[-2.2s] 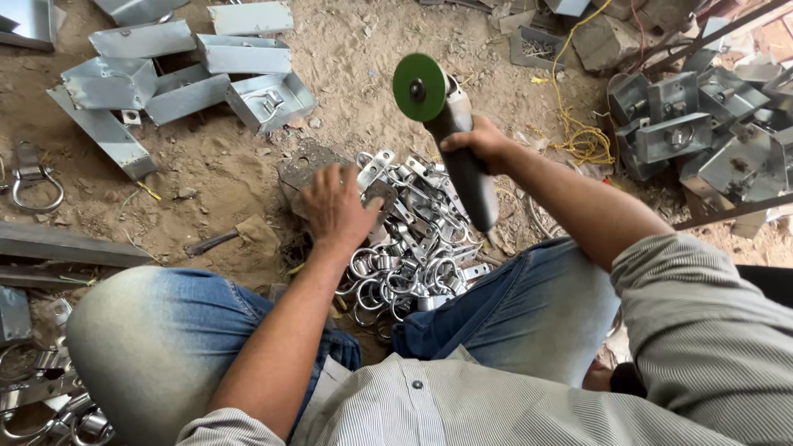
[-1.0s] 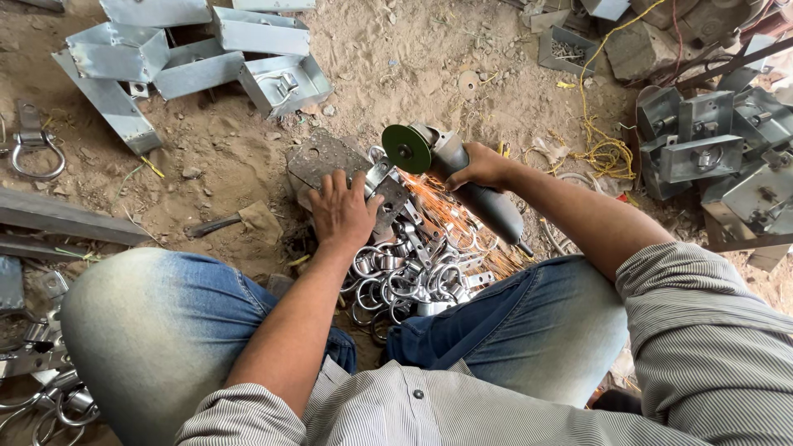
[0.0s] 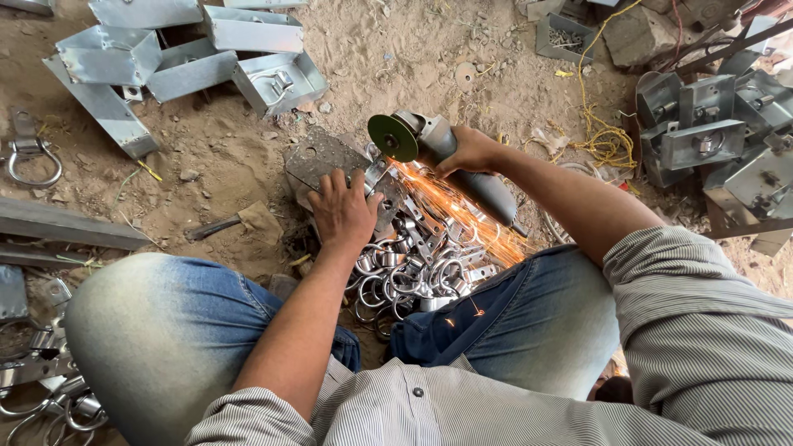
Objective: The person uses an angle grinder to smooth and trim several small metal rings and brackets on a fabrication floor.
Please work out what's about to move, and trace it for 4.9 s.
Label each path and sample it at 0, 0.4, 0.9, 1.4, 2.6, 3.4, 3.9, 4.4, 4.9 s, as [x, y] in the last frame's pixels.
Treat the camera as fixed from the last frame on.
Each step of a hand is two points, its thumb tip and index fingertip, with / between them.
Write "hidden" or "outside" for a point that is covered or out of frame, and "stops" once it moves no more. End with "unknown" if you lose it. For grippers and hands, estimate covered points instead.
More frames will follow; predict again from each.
angle grinder with green disc: [444, 154] [453, 160] [441, 149] [446, 151] [448, 153] [450, 153] [468, 169] [476, 153] [454, 160]
left hand: [380, 198]/[357, 176] [380, 197]/[357, 176] [380, 197]/[357, 177] [380, 195]/[358, 176] [380, 196]/[358, 175] [380, 196]/[358, 175] [380, 197]/[359, 172] [375, 196]/[356, 189] [356, 183]/[350, 195]
right hand: [441, 175]/[445, 145] [449, 178]/[452, 146] [439, 168]/[445, 139] [442, 169]/[445, 144] [446, 171]/[452, 141] [447, 173]/[447, 144] [469, 189]/[468, 156] [472, 171]/[478, 141] [451, 184]/[452, 154]

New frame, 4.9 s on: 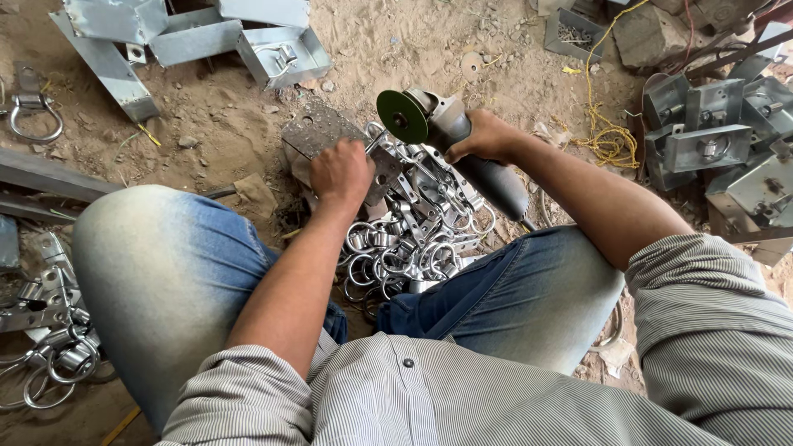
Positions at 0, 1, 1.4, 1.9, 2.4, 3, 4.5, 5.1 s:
angle grinder with green disc: [456, 139] [449, 140] [448, 137] [467, 128] [467, 134] [468, 155] [458, 150] [456, 148]
left hand: [357, 156]/[351, 168] [373, 163]/[353, 159] [371, 159]/[354, 159] [370, 153]/[359, 151] [373, 181]/[357, 145] [380, 181]/[355, 147] [382, 176]/[359, 152] [384, 176]/[361, 160]
right hand: [452, 161]/[454, 134] [447, 163]/[448, 134] [443, 159]/[449, 129] [461, 144]/[470, 120] [462, 154]/[468, 127] [463, 174]/[464, 149] [455, 169]/[463, 140] [450, 167]/[458, 136]

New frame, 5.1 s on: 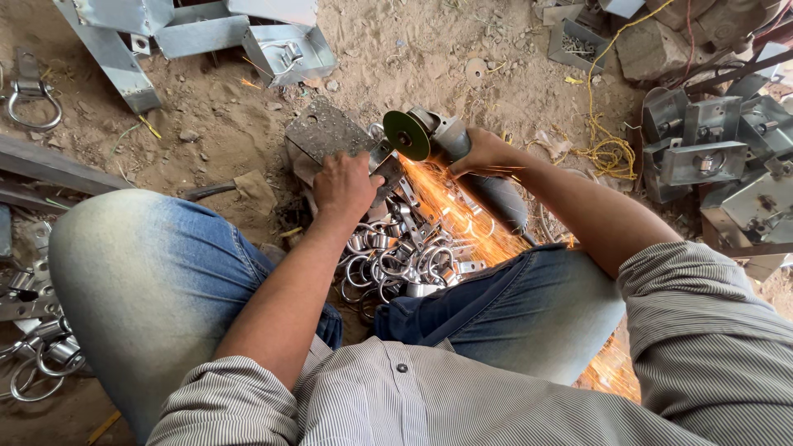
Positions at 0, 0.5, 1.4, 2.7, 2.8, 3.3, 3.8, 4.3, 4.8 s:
angle grinder with green disc: [458, 156] [450, 147] [448, 145] [451, 147] [453, 149] [464, 162] [452, 149] [468, 166] [448, 142]

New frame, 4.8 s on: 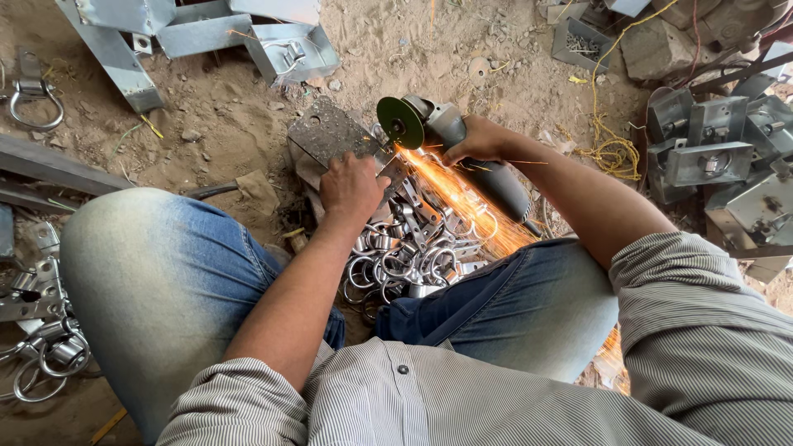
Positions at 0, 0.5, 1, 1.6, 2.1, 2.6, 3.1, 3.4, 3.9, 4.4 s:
angle grinder with green disc: [452, 142] [467, 157] [520, 127] [576, 115] [578, 114] [573, 138] [575, 139] [573, 135] stops
steel bracket with ring: [383, 160] [384, 159] [382, 158] [276, 97] [14, 281] hidden hidden hidden hidden hidden
steel bracket with ring: hidden hidden hidden hidden hidden hidden hidden hidden [405, 215] [383, 139]
left hand: [389, 183]/[369, 171] [390, 182]/[369, 170] [383, 181]/[364, 151] [300, 130]/[275, 93] [36, 306]/outside unknown
right hand: [450, 164]/[458, 140] [464, 175]/[473, 148] [510, 139]/[526, 116] [565, 118]/[573, 109] [561, 114]/[576, 107] [558, 122]/[570, 115] [559, 123]/[573, 111] [556, 124]/[572, 111] stops

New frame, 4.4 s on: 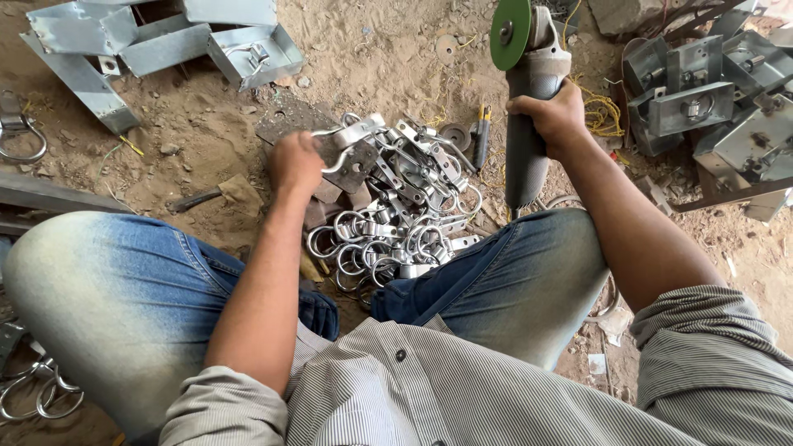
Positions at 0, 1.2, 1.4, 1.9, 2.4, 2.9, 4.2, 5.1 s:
angle grinder with green disc: [530, 105] [435, 111] [432, 114] [427, 118] [427, 119] [426, 123] [428, 121] [419, 117]
left hand: [308, 137]/[321, 152] [348, 158]/[320, 124] [350, 160]/[320, 124] [352, 153]/[321, 127] [351, 151]/[322, 130] [350, 153]/[325, 134] [355, 154]/[326, 131] [358, 155]/[329, 133]
right hand: [511, 104]/[528, 88] [430, 128]/[434, 96] [429, 134]/[430, 106] [429, 138]/[427, 111] [427, 139]/[428, 113] [424, 142]/[427, 111] [426, 139]/[432, 108] [419, 136]/[425, 106]

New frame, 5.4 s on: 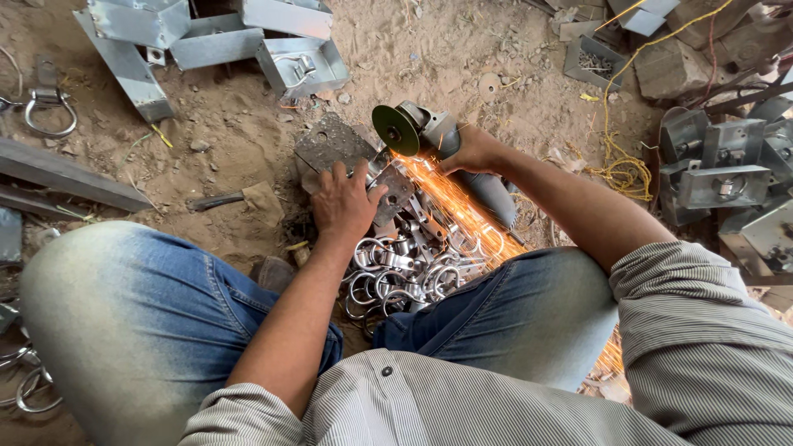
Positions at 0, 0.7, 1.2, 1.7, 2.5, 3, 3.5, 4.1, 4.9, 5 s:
angle grinder with green disc: [449, 152] [445, 150] [453, 156] [461, 164] [443, 146] [454, 158] [466, 173] [471, 156] [462, 160] [463, 160]
right hand: [442, 171]/[449, 142] [442, 170]/[446, 136] [449, 176]/[456, 144] [456, 183]/[465, 151] [442, 167]/[448, 137] [451, 177]/[458, 148] [465, 191]/[470, 161] [466, 176]/[475, 147] [460, 180]/[466, 151] [459, 180]/[466, 152]

